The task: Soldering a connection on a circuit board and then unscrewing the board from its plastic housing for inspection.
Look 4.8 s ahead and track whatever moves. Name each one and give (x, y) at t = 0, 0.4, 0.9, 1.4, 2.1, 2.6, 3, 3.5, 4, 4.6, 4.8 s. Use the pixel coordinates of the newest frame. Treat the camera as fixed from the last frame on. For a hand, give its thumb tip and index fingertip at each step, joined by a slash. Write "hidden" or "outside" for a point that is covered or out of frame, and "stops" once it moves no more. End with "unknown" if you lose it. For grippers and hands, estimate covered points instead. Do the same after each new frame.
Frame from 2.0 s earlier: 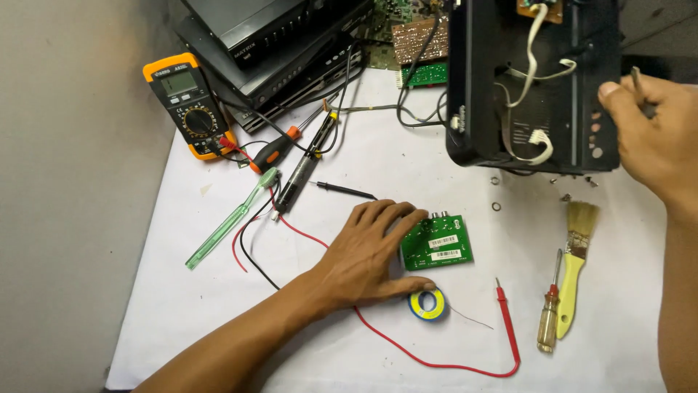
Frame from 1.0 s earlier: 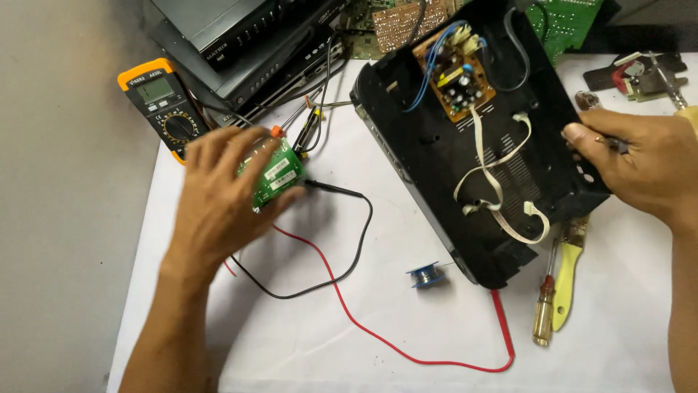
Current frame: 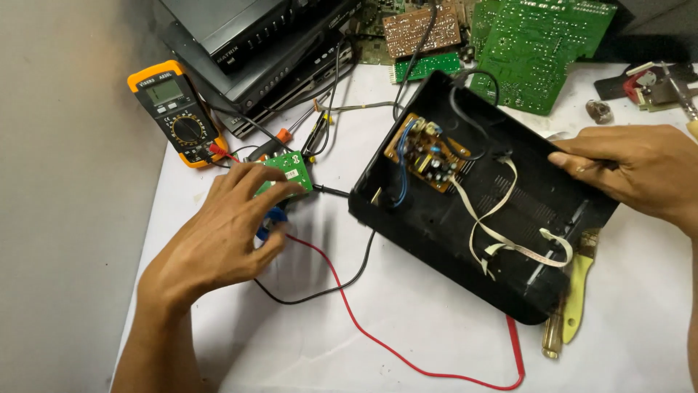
black plastic housing: (480, 196) (448, 216) (439, 203) (440, 201) (445, 203) (444, 206) (444, 204) (446, 206) stops
black-handled screwdriver: (575, 153) (525, 161) (478, 223) (438, 229) (470, 196) (418, 229) (375, 216) (399, 209) (489, 145) (387, 225) (380, 227)
black power cord with white connector: (458, 115) (458, 115) (458, 115) (458, 115) (458, 115) (383, 169) (375, 166) (369, 163) (387, 161) (357, 168) (357, 168)
blue wires with white connector: (402, 164) (402, 164) (402, 164) (402, 164) (402, 164) (402, 164) (402, 164) (402, 164) (402, 164) (363, 213) (364, 216)
left hand: (283, 230)/(306, 191) (379, 224)/(371, 174) (380, 213)/(371, 191) (388, 219)/(371, 188) (389, 219)/(372, 181) (367, 210)/(365, 186) (378, 216)/(363, 199) (381, 214)/(370, 190) (394, 228)/(373, 185) (395, 236)/(370, 187) (397, 237)/(371, 192)
right hand: (560, 162)/(553, 151) (500, 155)/(486, 130) (443, 206)/(447, 184) (412, 218)/(422, 215) (424, 200)/(429, 190) (395, 205)/(389, 183) (373, 184)/(369, 181) (374, 182)/(375, 166) (438, 147)/(429, 136) (394, 206)/(368, 189) (394, 204)/(359, 193)

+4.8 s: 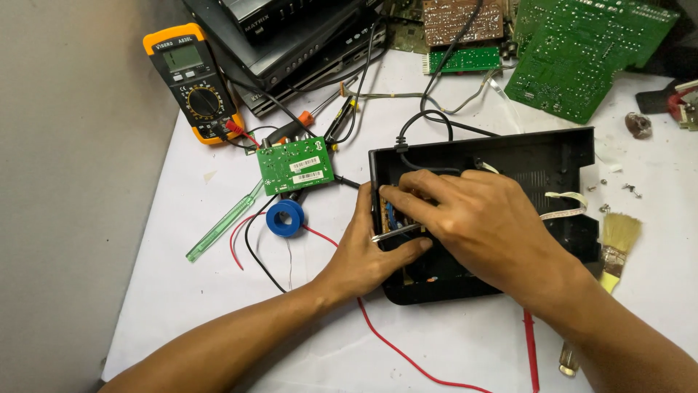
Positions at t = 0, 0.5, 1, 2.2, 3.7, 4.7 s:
black plastic housing: (485, 215) (495, 224) (492, 228) (493, 225) (496, 229) (495, 231)
black-handled screwdriver: (410, 228) (409, 244) (417, 243) (426, 223) (460, 173) (452, 146)
black power cord with white connector: (420, 167) (420, 167) (420, 167) (420, 167) (427, 178) (431, 188)
blue wires with white connector: (392, 214) (397, 222) (402, 230) (400, 220) (401, 229) (401, 229)
right hand: (427, 205)/(391, 190) (417, 205)/(409, 212) (410, 199)/(396, 202) (418, 191)/(399, 193) (413, 175)/(429, 152) (409, 152)/(421, 148)

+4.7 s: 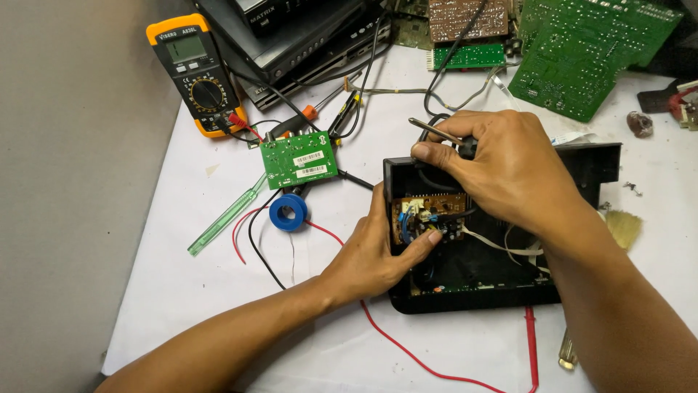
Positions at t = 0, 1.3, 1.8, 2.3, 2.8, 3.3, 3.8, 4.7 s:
black-handled screwdriver: (458, 142) (444, 359) (555, 214) (502, 200) (494, 196) (470, 179) (468, 182) (463, 186)
black power cord with white connector: (436, 183) (437, 165) stops
blue wires with white connector: (405, 227) (428, 296) (436, 220) stops
left hand: (436, 235)/(411, 184) (436, 267)/(395, 162) (435, 266)/(389, 162) (433, 266)/(388, 161) (432, 267)/(388, 162) (430, 256)/(394, 160) (428, 251)/(398, 163) (429, 252)/(393, 159)
right hand: (415, 147)/(426, 143) (449, 333)/(437, 327) (542, 236)/(544, 199) (488, 207)/(506, 185) (480, 201)/(498, 186) (447, 176)/(488, 159) (457, 184)/(482, 166) (459, 198)/(472, 171)

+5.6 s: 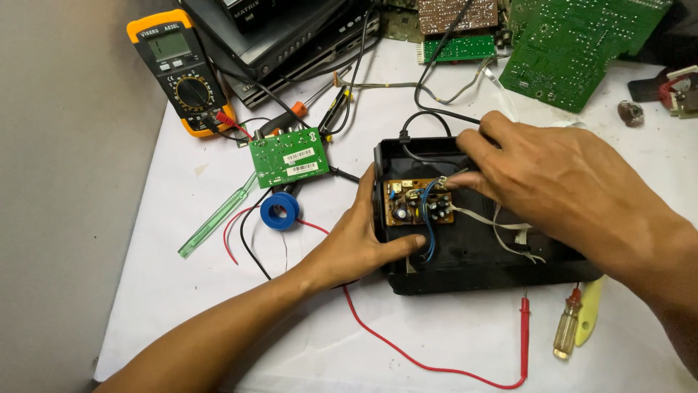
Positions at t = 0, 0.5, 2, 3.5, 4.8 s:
black-handled screwdriver: (499, 161) (527, 148) (443, 189) (447, 183) (442, 207)
left hand: (421, 239)/(388, 156) (411, 215)/(377, 147) (385, 219)/(364, 146) (393, 214)/(388, 195) (369, 202)/(379, 194)
right hand: (475, 181)/(475, 156) (516, 158)/(525, 131) (454, 183)/(452, 177) (453, 180)/(447, 172) (429, 227)/(434, 186)

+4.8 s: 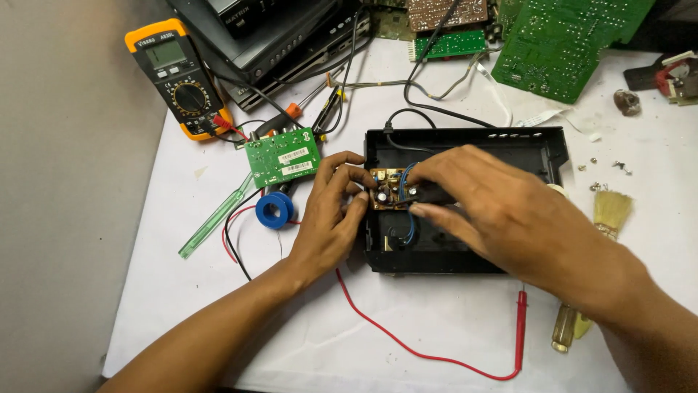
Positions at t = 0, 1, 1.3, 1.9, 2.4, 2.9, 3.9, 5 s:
black-handled screwdriver: (428, 196) (361, 191) hidden hidden hidden hidden (399, 196) (368, 229)
left hand: (361, 196)/(371, 187) (359, 197)/(366, 188) (358, 196)/(366, 184) (358, 197)/(369, 179) (357, 202)/(369, 183) (356, 197)/(367, 184) (345, 200)/(364, 202) (343, 197)/(357, 186)
right hand: (416, 216)/(419, 176) (354, 204)/(377, 180) (388, 196)/(369, 201) (380, 182)/(364, 184) (386, 192)/(365, 196) (390, 193)/(372, 197) (394, 209)/(414, 183) (382, 195)/(371, 198)

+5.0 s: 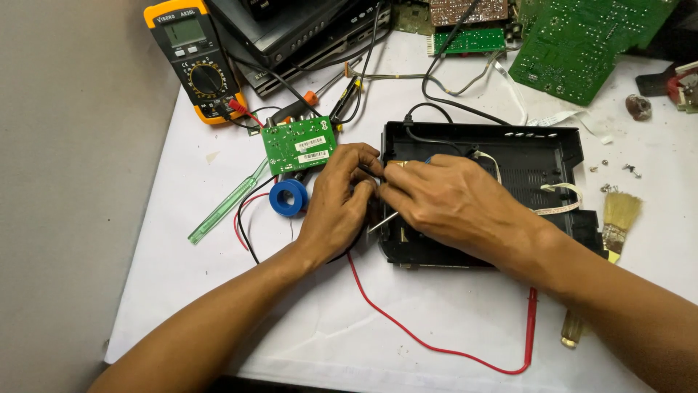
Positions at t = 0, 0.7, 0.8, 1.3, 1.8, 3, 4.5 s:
black-handled screwdriver: (387, 219) (657, 156) (659, 154) (511, 189) (477, 180) (452, 186) hidden
left hand: (363, 186)/(377, 175) (407, 210)/(413, 157) (409, 208)/(411, 151) (413, 205)/(412, 157) stops
right hand: (404, 185)/(391, 188) (620, 161)/(630, 146) (620, 163)/(636, 138) (502, 199)/(502, 175) (460, 192)/(473, 168) (424, 190)/(477, 187) (458, 192)/(463, 188)

